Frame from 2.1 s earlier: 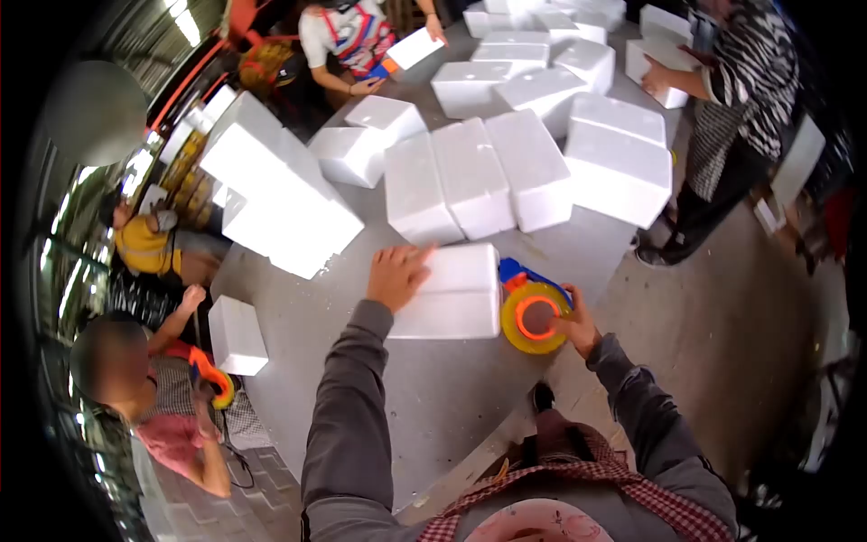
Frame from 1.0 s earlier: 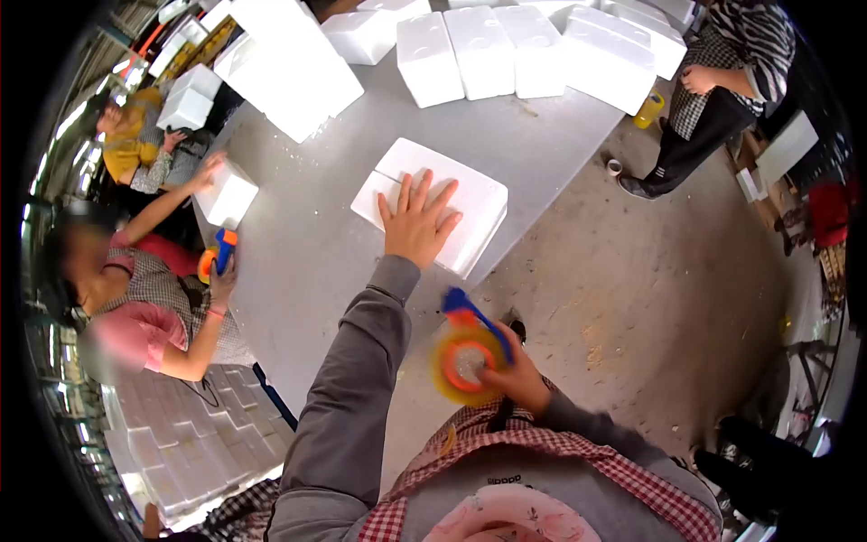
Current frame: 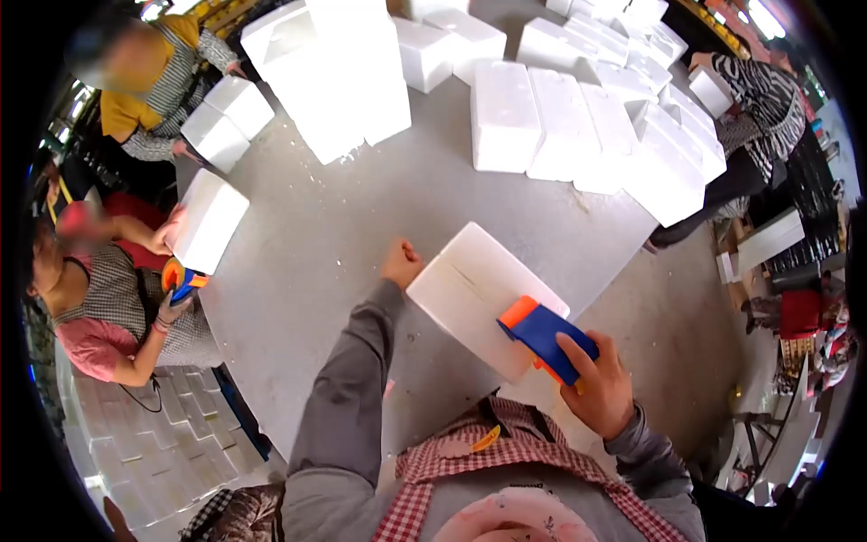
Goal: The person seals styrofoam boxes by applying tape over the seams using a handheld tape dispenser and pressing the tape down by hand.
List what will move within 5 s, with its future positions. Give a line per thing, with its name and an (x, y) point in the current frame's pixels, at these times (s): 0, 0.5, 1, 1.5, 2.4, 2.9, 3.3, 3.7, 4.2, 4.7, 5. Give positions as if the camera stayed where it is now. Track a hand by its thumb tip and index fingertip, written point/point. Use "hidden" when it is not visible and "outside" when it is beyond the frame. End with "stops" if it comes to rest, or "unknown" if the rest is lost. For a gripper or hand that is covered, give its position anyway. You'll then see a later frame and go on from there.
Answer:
blue and orange tape dispenser: (547, 339) (568, 361) (559, 339) (553, 394) (500, 361) (531, 238) (518, 194) (614, 298) (628, 285) (608, 268) (634, 286)
white styrofoam box: (485, 298) (491, 296) (549, 282) (502, 337) (370, 365) (273, 365) (273, 365) (273, 365) (273, 365) hidden hidden
white styrofoam box: (504, 118) (504, 118) (504, 118) (504, 118) (504, 118) (504, 118) (470, 123) (522, 280) (552, 270) (552, 270) (579, 246)
left hand: (422, 255)/(412, 246) (413, 284)/(408, 258) (513, 297)/(498, 261) (533, 345)/(516, 316) (314, 359)/(312, 356) (437, 75)/(448, 80) (418, 91)/(449, 90) (441, 299)/(447, 287) (555, 272)/(560, 270) (468, 274)/(455, 242) (549, 288)/(550, 235)
right hand: (576, 376)/(565, 336) (573, 387)/(594, 363) (559, 361)/(578, 335) (552, 420)/(575, 392) (525, 375)/(496, 367) (545, 247)/(525, 226) (530, 216)/(524, 194) (634, 305)/(614, 293) (662, 304)/(673, 269) (652, 291)/(629, 264) (644, 306)/(651, 274)

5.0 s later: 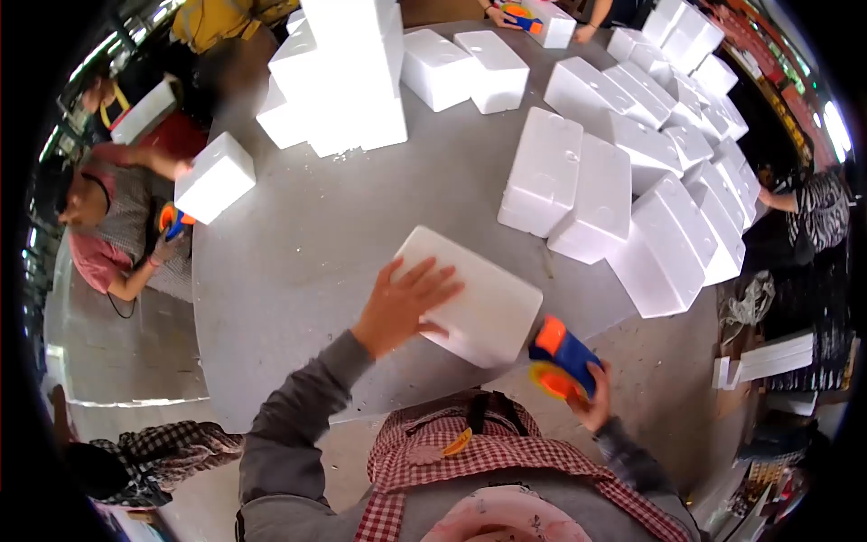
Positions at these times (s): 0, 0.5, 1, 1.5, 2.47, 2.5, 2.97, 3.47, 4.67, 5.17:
blue and orange tape dispenser: (564, 362) (493, 383) (469, 419) (378, 450) (434, 368) (436, 370) (522, 397) (495, 395) (497, 396) (473, 296)
white styrofoam box: (469, 297) (481, 280) (437, 357) (432, 359) (407, 326) (407, 326) (467, 335) (507, 386) (407, 332) (223, 343)
left hand: (447, 330)/(461, 278) (456, 243)/(441, 233) (446, 368)/(442, 333) (437, 359)/(444, 332) (386, 250)/(392, 241) (387, 258)/(396, 245) (391, 273)/(392, 238) (444, 348)/(434, 309) (356, 299)/(353, 293) (358, 162)/(370, 152)
right hand: (569, 387)/(586, 356) (499, 398)/(529, 377) (462, 444)/(497, 428) (390, 467)/(392, 437) (456, 419)/(440, 374) (459, 422)/(443, 377) (519, 418)/(554, 399) (495, 414)/(523, 393) (496, 424)/(479, 400) (484, 315)/(473, 299)

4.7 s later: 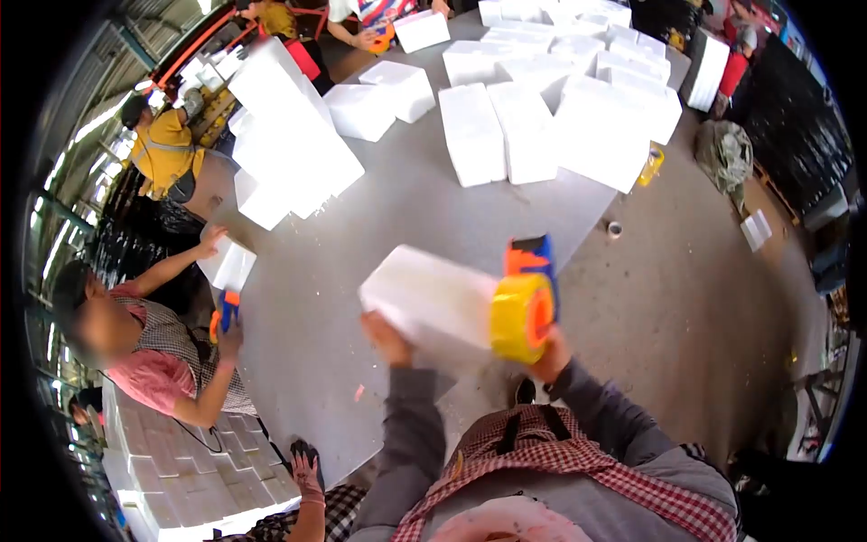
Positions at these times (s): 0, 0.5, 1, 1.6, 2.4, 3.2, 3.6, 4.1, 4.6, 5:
blue and orange tape dispenser: (526, 301) (464, 240) (479, 201) (521, 253) (478, 233) (496, 276) (491, 349) (435, 386) (443, 314) (407, 260)
white styrofoam box: (431, 305) (272, 372) (272, 372) (272, 372) hidden hidden hidden hidden hidden hidden
white styrofoam box: (471, 134) (471, 134) (456, 156) (425, 248) (425, 248) (436, 249) (425, 286) (417, 290) (402, 274) (402, 274)
left hand: (380, 309)/(377, 308) (329, 191)/(336, 184) (406, 150)/(430, 144) (432, 251)/(448, 252) (425, 277)/(402, 242) (415, 262)/(400, 241) (438, 305)/(414, 293) (431, 292)/(418, 278) (391, 291)/(409, 289) (382, 285)/(381, 285)
right hand: (540, 326)/(514, 315) (480, 248)/(467, 244) (493, 212)/(489, 200) (559, 272)/(543, 223) (533, 244)/(489, 221) (503, 282)/(520, 257) (502, 368)/(522, 340) (453, 393)/(448, 354) (479, 344)/(459, 307) (448, 279)/(409, 252)

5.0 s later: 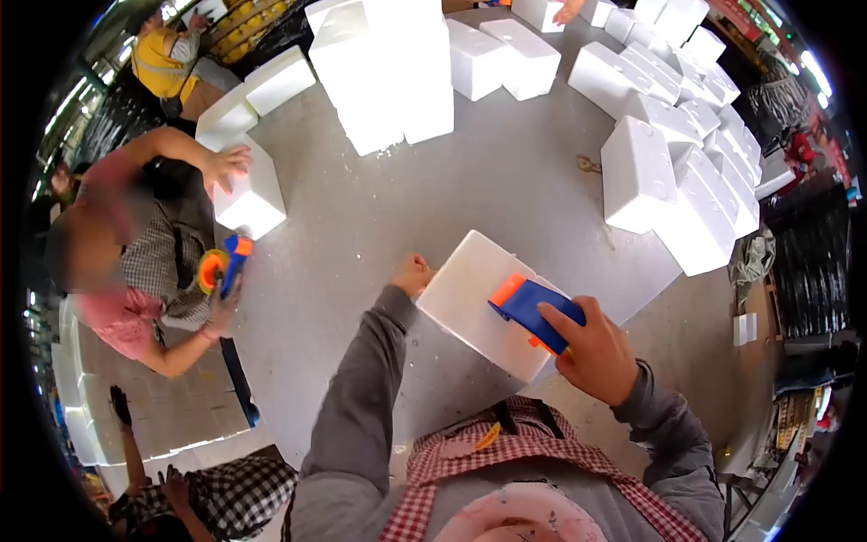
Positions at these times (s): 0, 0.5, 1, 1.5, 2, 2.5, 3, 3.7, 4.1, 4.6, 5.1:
blue and orange tape dispenser: (536, 312) (587, 368) (569, 364) (541, 420) (508, 462) (465, 335) (644, 248) (645, 315) (651, 304) (640, 276) (637, 281)
white styrofoam box: (490, 302) (492, 313) (548, 267) (531, 366) (522, 359) (368, 372) (373, 307) (373, 307) (373, 307) hidden hidden
white styrofoam box: (637, 175) (637, 175) (637, 175) (637, 175) (637, 175) (637, 175) (637, 175) (637, 175) (637, 175) (637, 175) (561, 238)
left hand: (435, 273)/(432, 273) (413, 306)/(408, 280) (519, 242)/(488, 217) (544, 360)/(523, 325) (487, 355)/(461, 319) (302, 346)/(286, 347) (577, 116)/(584, 124) (488, 304)/(477, 306) (608, 291)/(610, 285) (485, 264)/(470, 250) (602, 212)/(596, 186)
right hand: (573, 351)/(548, 310) (597, 397)/(600, 369) (570, 383)/(589, 355) (540, 442)/(566, 410) (531, 461)/(518, 436) (495, 344)/(465, 340) (648, 274)/(640, 256) (667, 327)/(648, 301) (679, 327)/(685, 289) (672, 302)/(658, 270) (646, 303)/(657, 273)

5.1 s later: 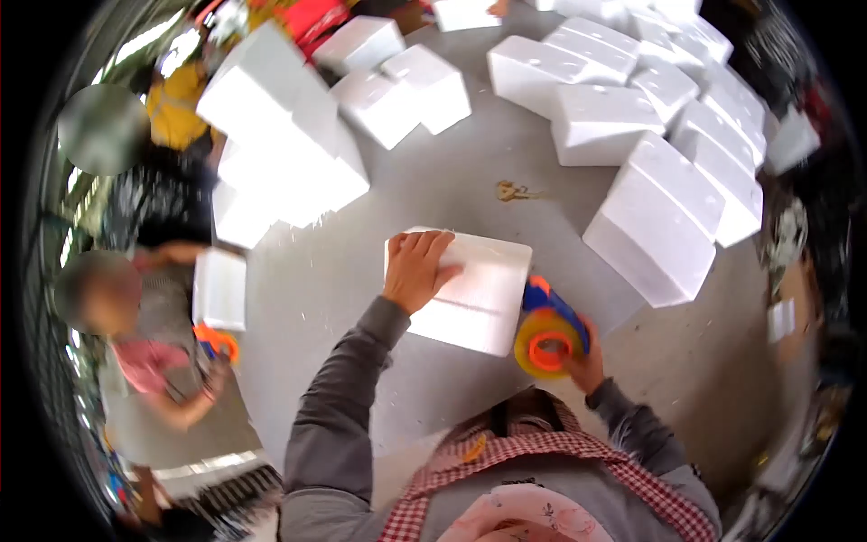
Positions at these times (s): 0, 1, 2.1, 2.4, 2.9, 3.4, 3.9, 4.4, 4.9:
blue and orange tape dispenser: (550, 331) (476, 414) (419, 373) (424, 369) (521, 360) (482, 355) (464, 479) (511, 411) (354, 353)
white styrofoam box: (458, 289) (412, 328) (392, 331) (392, 331) (431, 307) (439, 323) (397, 361) (393, 357) (273, 386)
left hand: (461, 270)/(451, 241) (428, 367)/(421, 338) (360, 270)/(359, 271) (358, 283)/(358, 264) (373, 295)/(366, 268) (411, 357)/(400, 321) (428, 375)/(419, 343) (345, 398)/(335, 377) (298, 368)/(269, 356)
right hand: (565, 355)/(579, 319) (478, 445)/(501, 415) (436, 417)/(416, 383) (441, 417)/(421, 376) (530, 390)/(559, 359) (489, 377)/(516, 347) (465, 500)/(493, 473) (520, 433)/(506, 404) (384, 354)/(373, 339)

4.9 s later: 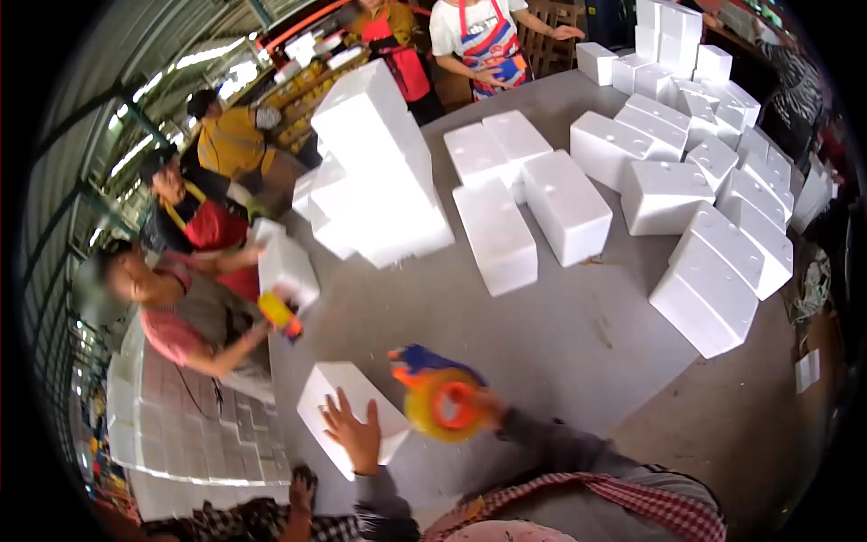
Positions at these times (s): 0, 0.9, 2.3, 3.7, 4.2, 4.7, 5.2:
blue and orange tape dispenser: (439, 393) (623, 349) (646, 351) (646, 351) (646, 351) (646, 351) (695, 341)
white styrofoam box: (496, 236) (547, 360) stops
left hand: (379, 401)/(345, 386) (557, 416)/(548, 391) (671, 453)/(683, 432) (640, 425)/(649, 412) (744, 371)/(748, 366) (621, 480)/(631, 463) (594, 383)/(613, 388)
right hand: (477, 394)/(462, 380) (651, 344)/(634, 328) (700, 398)/(698, 371) (674, 394)/(678, 378) (681, 447)/(691, 420) (664, 376)/(675, 353) (713, 342)/(713, 319)

